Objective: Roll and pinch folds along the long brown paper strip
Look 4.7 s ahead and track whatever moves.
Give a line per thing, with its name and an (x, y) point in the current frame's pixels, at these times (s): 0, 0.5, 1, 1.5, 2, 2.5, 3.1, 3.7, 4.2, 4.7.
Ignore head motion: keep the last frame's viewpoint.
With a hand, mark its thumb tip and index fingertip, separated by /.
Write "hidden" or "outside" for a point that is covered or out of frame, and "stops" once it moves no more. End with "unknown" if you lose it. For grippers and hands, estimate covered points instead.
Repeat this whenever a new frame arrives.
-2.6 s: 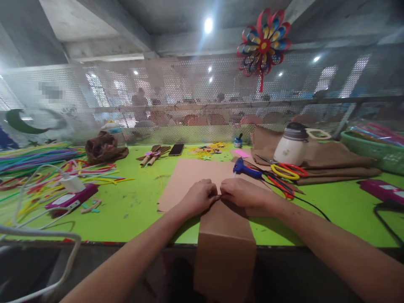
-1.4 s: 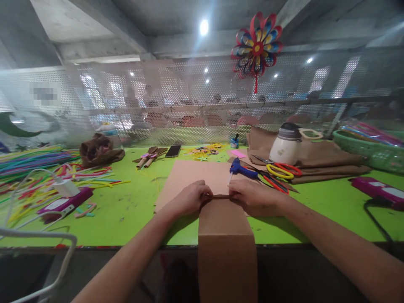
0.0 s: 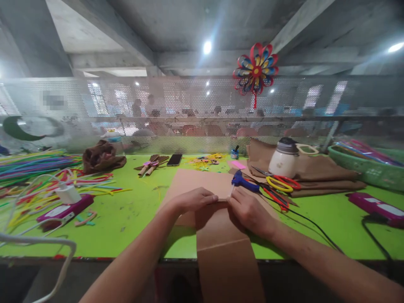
long brown paper strip: (225, 249) (226, 251) (229, 257) (228, 255) (233, 257) (235, 249) (234, 247) (231, 249) (231, 249) (235, 255)
left hand: (221, 198)/(213, 210) (219, 202)/(215, 210) (225, 204)/(223, 210) (226, 205)/(223, 210) (226, 205)/(221, 211) (218, 202)/(212, 209) (216, 201)/(213, 209) (215, 203)/(214, 208) (217, 205)/(221, 207) (221, 208)/(221, 211)
right hand: (231, 205)/(232, 210) (234, 204)/(231, 205) (229, 203)/(235, 211) (231, 207)/(227, 209) (230, 206)/(233, 212) (235, 198)/(241, 201) (239, 196)/(240, 200) (235, 195)/(238, 201) (233, 202)/(241, 210) (233, 206)/(236, 214)

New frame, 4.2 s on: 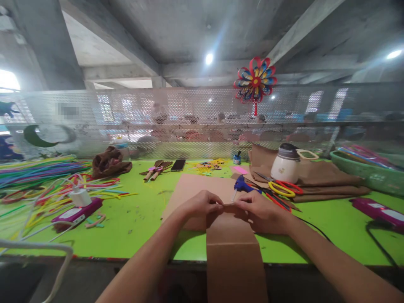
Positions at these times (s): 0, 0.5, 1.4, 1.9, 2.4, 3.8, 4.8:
long brown paper strip: (234, 252) (238, 258) (232, 255) (231, 256) hidden (236, 270) (247, 258)
left hand: (220, 209)/(224, 211) (224, 212)/(224, 215) (220, 203)/(217, 211) (232, 215)/(230, 221) (226, 207)/(229, 214) (218, 214)/(220, 216) (223, 214)/(224, 215)
right hand: (235, 205)/(243, 213) (236, 209)/(239, 217) (240, 198)/(236, 204) (241, 221)/(235, 218) unknown

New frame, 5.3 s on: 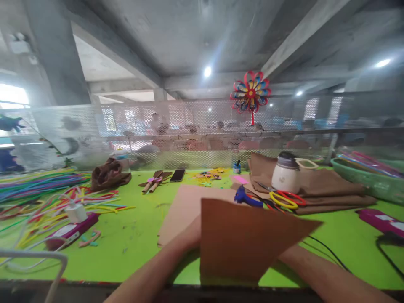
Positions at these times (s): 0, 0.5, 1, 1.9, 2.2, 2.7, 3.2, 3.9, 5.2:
long brown paper strip: (243, 240) (225, 265) (227, 269) (231, 285) (232, 284) (230, 285) (228, 290) (231, 291) (227, 272)
left hand: (225, 221)/(228, 226) (220, 236)/(218, 236) (219, 235)/(216, 235) (222, 230)/(218, 235) (219, 230)/(220, 230) (212, 232)/(217, 228) (212, 230)/(216, 230) (213, 228)/(210, 236) (222, 216)/(213, 224)

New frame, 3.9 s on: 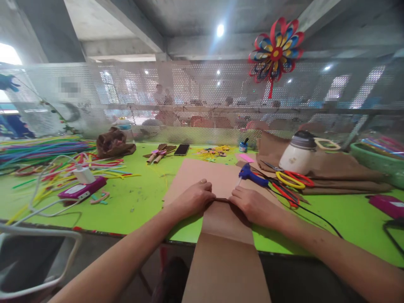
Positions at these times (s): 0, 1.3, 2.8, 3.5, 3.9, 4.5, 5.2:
long brown paper strip: (227, 249) (225, 235) (239, 218) (239, 215) (241, 218) (240, 219) (245, 222)
left hand: (214, 198)/(210, 205) (224, 188)/(214, 195) (227, 178)/(231, 181) (225, 179)/(230, 181) (224, 180)/(229, 180) (221, 179)/(221, 183) (222, 181)/(217, 188)
right hand: (237, 203)/(234, 207) (231, 197)/(227, 194) (238, 176)/(236, 175) (242, 177)/(240, 178) (241, 175)/(238, 176) (243, 172)/(240, 176) (241, 174)/(242, 176)

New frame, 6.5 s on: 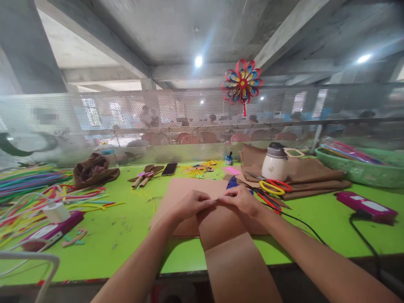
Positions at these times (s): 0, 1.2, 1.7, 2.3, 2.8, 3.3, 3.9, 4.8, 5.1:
long brown paper strip: (232, 250) (236, 249) (235, 242) (233, 249) (253, 253) (211, 268) (222, 260) (223, 265) (222, 265)
left hand: (217, 203)/(209, 213) (209, 203)/(200, 213) (208, 200)/(200, 209) (218, 217)/(220, 221) (209, 211)/(209, 209) (211, 215)/(211, 216) (206, 215)/(208, 216) (204, 214)/(206, 218) (200, 215)/(206, 219)
right hand: (220, 200)/(222, 206) (226, 192)/(234, 200) (231, 188)/(226, 188) (225, 203)/(223, 204) (216, 213)/(217, 215) (221, 215)/(220, 218) (219, 215)/(216, 216) (221, 215)/(221, 218) (224, 215)/(223, 218)

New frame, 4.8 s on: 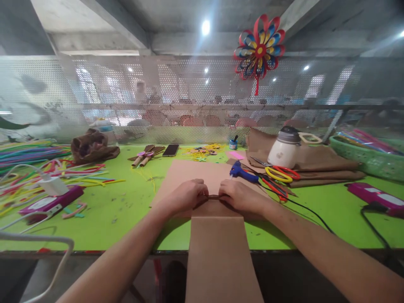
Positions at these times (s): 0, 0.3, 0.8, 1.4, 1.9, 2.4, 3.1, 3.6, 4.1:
long brown paper strip: (220, 244) (220, 245) (221, 245) (220, 247) (220, 250) (219, 250) (215, 246) (219, 250) (218, 252)

